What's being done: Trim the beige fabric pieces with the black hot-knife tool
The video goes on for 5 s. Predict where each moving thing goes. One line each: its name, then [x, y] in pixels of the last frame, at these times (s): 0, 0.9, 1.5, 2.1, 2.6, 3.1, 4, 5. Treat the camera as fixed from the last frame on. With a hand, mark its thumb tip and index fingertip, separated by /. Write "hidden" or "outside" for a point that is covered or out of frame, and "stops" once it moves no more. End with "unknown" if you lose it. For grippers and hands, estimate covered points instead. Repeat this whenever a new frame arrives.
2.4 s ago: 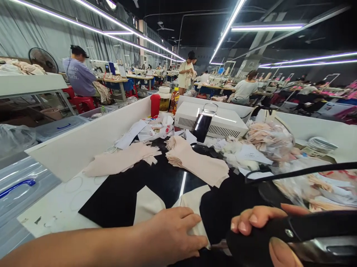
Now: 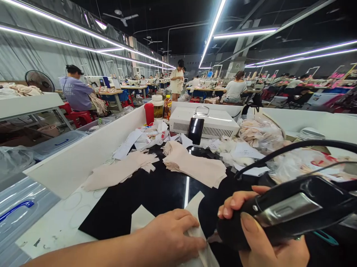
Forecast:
black hot-knife tool: [284, 212] [269, 205] [260, 201] [260, 203] [254, 197] [248, 192] [242, 175] [257, 172]
beige fabric piece: [177, 236] [174, 236] [173, 253] [173, 245] [174, 247] [174, 246] [173, 242] [185, 230]
left hand: [202, 255]/[204, 246] [208, 260]/[204, 244] [199, 230]/[199, 232] [196, 230]/[200, 226] [198, 242]/[201, 232] [198, 240]/[202, 230] [198, 239]/[204, 229] [189, 222]/[203, 214]

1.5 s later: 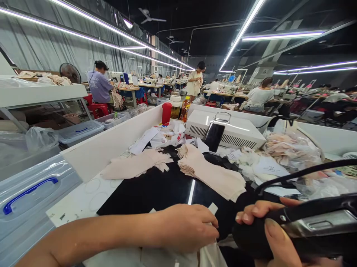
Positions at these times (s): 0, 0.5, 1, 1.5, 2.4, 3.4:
black hot-knife tool: [301, 228] [299, 229] [291, 221] [284, 214] [276, 194] [296, 194]
beige fabric piece: [181, 256] [181, 248] [182, 250] [182, 249] [181, 245] [195, 236]
left hand: [211, 240]/[210, 242] [208, 239]/[211, 236] [209, 252]/[211, 242] [209, 250]/[213, 241] [209, 249]/[215, 240] [200, 229]/[216, 224]

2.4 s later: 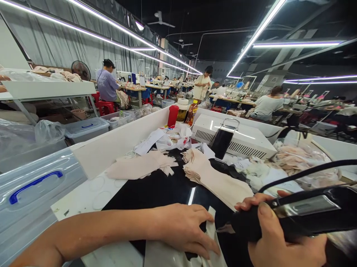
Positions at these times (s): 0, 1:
black hot-knife tool: [296, 213] [319, 215]
beige fabric piece: [184, 254] [199, 247]
left hand: [214, 263]/[220, 253] [204, 239]/[222, 236]
right hand: [251, 197]/[279, 196] [272, 199]/[289, 199]

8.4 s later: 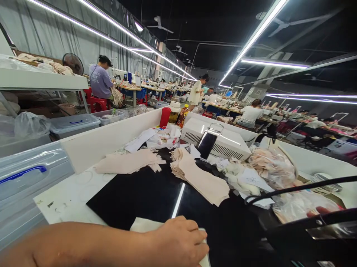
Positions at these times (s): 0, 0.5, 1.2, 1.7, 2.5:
black hot-knife tool: hidden [280, 217] [278, 210] [274, 209] [278, 212]
beige fabric piece: [167, 240] [163, 239] [163, 239] [160, 239] [159, 238]
left hand: outside/[200, 249] [207, 256]/[205, 248] [204, 252]/[203, 250] stops

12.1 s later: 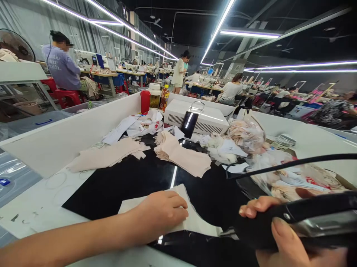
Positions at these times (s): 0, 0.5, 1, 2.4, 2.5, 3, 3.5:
black hot-knife tool: hidden [290, 196] [284, 198] [275, 207] [279, 213] [283, 221] [278, 220]
beige fabric piece: [176, 215] [185, 228] [176, 225] [171, 227] [170, 228] [168, 232] [168, 232]
left hand: [181, 214]/[181, 220] [185, 225]/[179, 223] [195, 244]/[208, 227] [194, 247]/[210, 221] [194, 245]/[210, 221] [194, 247]/[214, 221] [189, 244]/[212, 220]

